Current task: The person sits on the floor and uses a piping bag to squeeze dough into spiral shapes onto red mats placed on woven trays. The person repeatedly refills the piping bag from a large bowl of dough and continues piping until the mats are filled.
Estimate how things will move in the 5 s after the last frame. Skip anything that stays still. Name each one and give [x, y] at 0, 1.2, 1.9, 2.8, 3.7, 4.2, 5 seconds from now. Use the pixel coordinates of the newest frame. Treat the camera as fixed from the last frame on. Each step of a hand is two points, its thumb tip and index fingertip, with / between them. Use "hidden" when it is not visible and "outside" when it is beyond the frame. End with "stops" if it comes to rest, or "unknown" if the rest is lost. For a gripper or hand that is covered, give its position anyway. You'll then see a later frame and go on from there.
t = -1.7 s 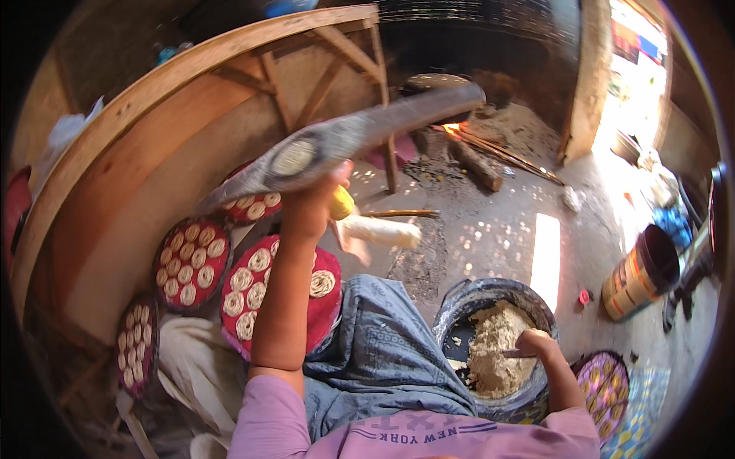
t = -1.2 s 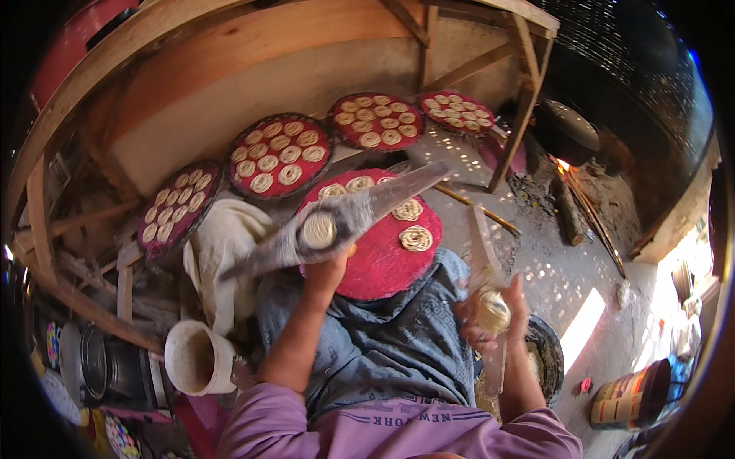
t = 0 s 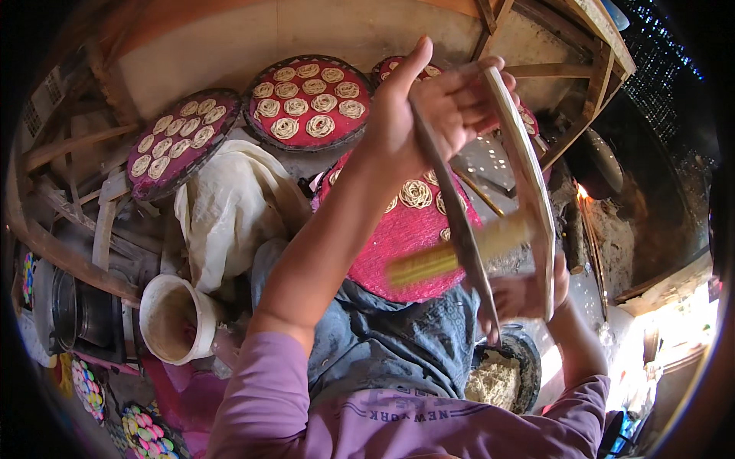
brass dough press barrel with dark handles: [462, 239] [444, 185] [451, 202] [409, 207] [410, 223] [403, 223] [445, 234]
wooden dough press plunger: [528, 195] [463, 156] [466, 173] [428, 173] [422, 196] [412, 198] [459, 208]
left hand: [402, 40]/[493, 65] [356, 86]/[386, 79] [356, 118]/[384, 109] [295, 112]/[341, 104] [293, 139]/[328, 133] [296, 149]/[309, 148] [343, 138]/[375, 140]
right hand: [558, 254]/[475, 288] [501, 179]/[478, 201] [485, 195]/[447, 209] [475, 181]/[453, 227] [474, 205]/[468, 257] [433, 217]/[399, 233] [496, 219]/[491, 267]

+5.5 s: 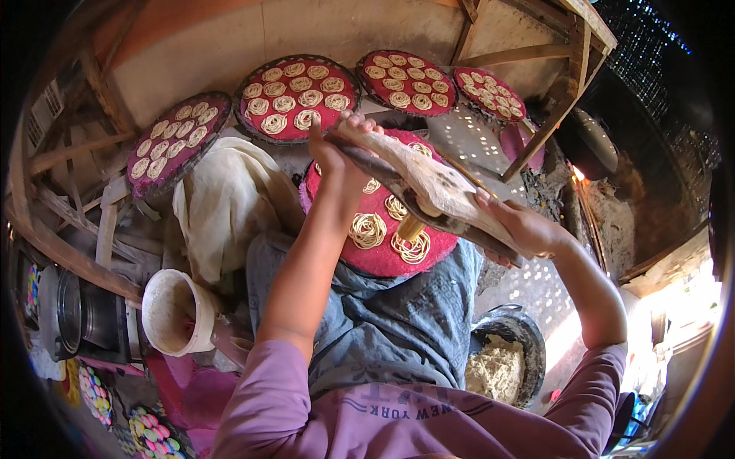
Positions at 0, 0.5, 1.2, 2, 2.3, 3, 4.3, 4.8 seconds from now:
brass dough press barrel with dark handles: [425, 211] [436, 225] [186, 287] [255, 372] hidden hidden hidden hidden
wooden dough press plunger: [436, 187] [449, 203] [224, 309] [263, 375] [246, 410] hidden hidden hidden
left hand: [315, 118]/[343, 120] [341, 135]/[354, 142] [77, 228]/[125, 281] [225, 316]/[256, 333] [209, 366]/[223, 379] [242, 333]/[242, 317] [232, 298]/[232, 294] [423, 273]/[430, 255]
right hand: [481, 194]/[484, 244] [491, 200]/[442, 225] [488, 214]/[488, 212] [477, 236]/[479, 233] [467, 237]/[467, 240] [462, 239]/[459, 241] [500, 301]/[507, 292] [500, 396]/[497, 386]

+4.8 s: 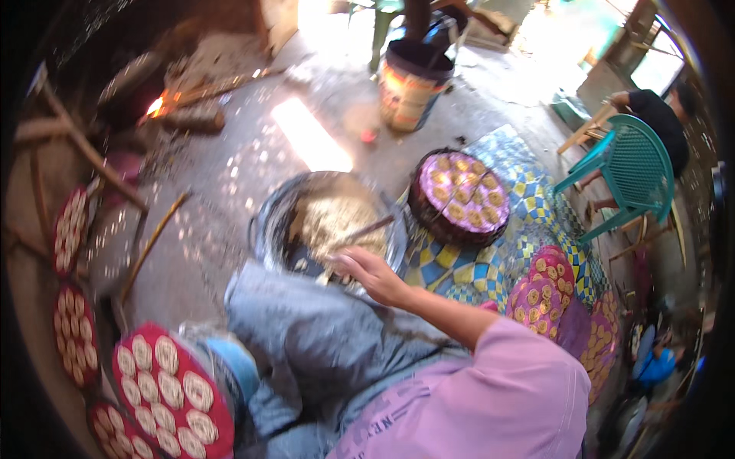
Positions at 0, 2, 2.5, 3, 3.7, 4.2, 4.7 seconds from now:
light pink mat with cooked spirals: [463, 193] [463, 193] [463, 193] [463, 193] [470, 225] [526, 266] [543, 292]
right hand: [344, 260]/[333, 260] [489, 208]/[491, 203] [428, 342]/[432, 342] [473, 237]/[473, 235] [491, 273]/[492, 279] [566, 295]/[562, 299] [489, 275]/[488, 284]

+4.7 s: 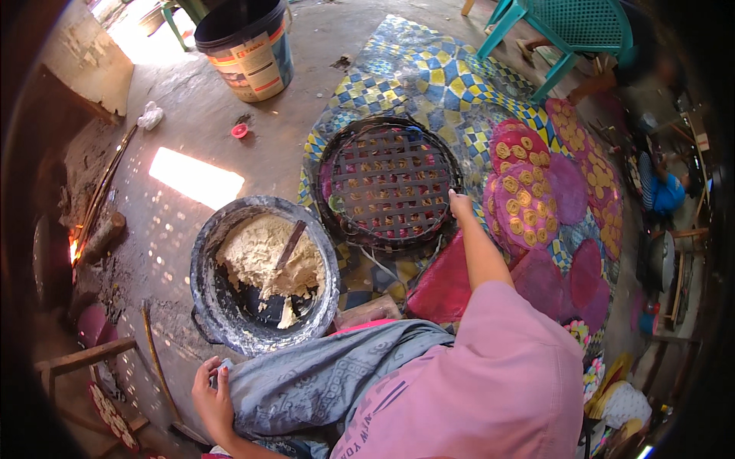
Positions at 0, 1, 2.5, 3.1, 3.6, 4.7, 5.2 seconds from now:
dark woven lattice disc: [390, 184] [183, 310] stops
small green mould cup: hidden [288, 254] [428, 218] [356, 343] [355, 336] [356, 336] [349, 336]
small blue mould cup: hidden [344, 193] hidden [348, 328] hidden hidden hidden
pink mat with cooked spirals: hidden [389, 184] [389, 184] [389, 184] [394, 181] [514, 183] [509, 183]
left hand: [222, 370]/[216, 363] [273, 393]/[259, 394] [264, 377]/[253, 375] [331, 319]/[351, 313] stops
right hand: [450, 192]/[454, 200] [199, 259]/[208, 256] [431, 221]/[426, 204] [417, 177]/[418, 177] [453, 185]/[459, 189] [518, 171]/[522, 170] [406, 193]/[412, 172]

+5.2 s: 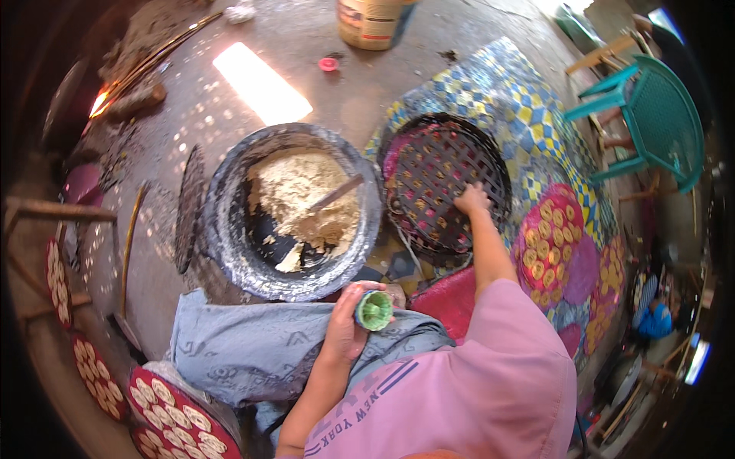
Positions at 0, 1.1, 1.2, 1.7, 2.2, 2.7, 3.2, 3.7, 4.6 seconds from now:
small green mould cup: [373, 310] hidden hidden [378, 300] [382, 293] [384, 293] [374, 294] [368, 281] hidden
dark woven lattice disc: [442, 187] [185, 211] stops
small orange-red mould cup: hidden hidden hidden [438, 125] [443, 133] [495, 202] hidden hidden [348, 285]
small blue mould cup: hidden [496, 189] [496, 189] [496, 189] [496, 189] [477, 199] [447, 216] [390, 246] hidden
left hand: [359, 286]/[377, 287] [357, 280]/[375, 271] [356, 281]/[374, 271] [363, 284]/[376, 277] [363, 278]/[374, 273] [369, 278]/[378, 272] [351, 280]/[363, 272] [342, 274]/[354, 262] [357, 280]/[349, 264]
right hand: [455, 200]/[468, 185] [183, 208]/[184, 194] [185, 213]/[185, 199] [544, 68]/[563, 73] [435, 135]/[449, 124] [488, 208]/[494, 196] [404, 218]/[405, 197] [395, 268]/[382, 239] [481, 219]/[479, 219]

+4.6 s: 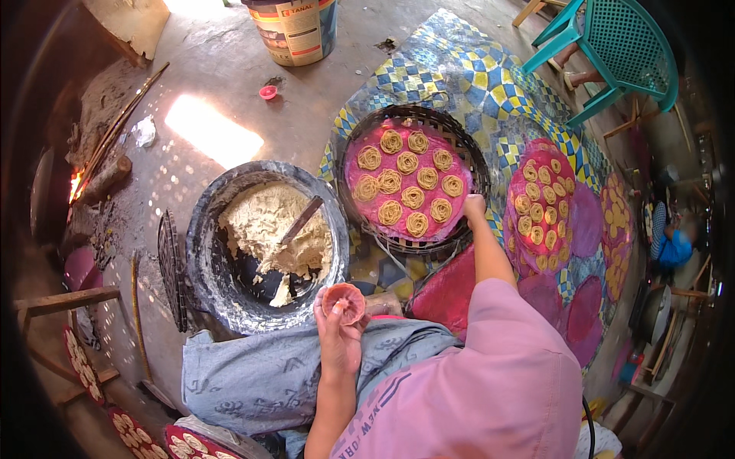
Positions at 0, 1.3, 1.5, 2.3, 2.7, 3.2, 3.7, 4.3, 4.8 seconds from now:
pink mat with cooked spirals: [408, 184] [541, 204] stops
right hand: [464, 200]/[463, 200] [499, 196]/[499, 196] [426, 200]/[436, 193] [422, 216]/[438, 209] [404, 250]/[413, 240] [398, 246]/[412, 240] [396, 243]/[410, 236] [370, 218]/[382, 220] [370, 219]/[384, 222]

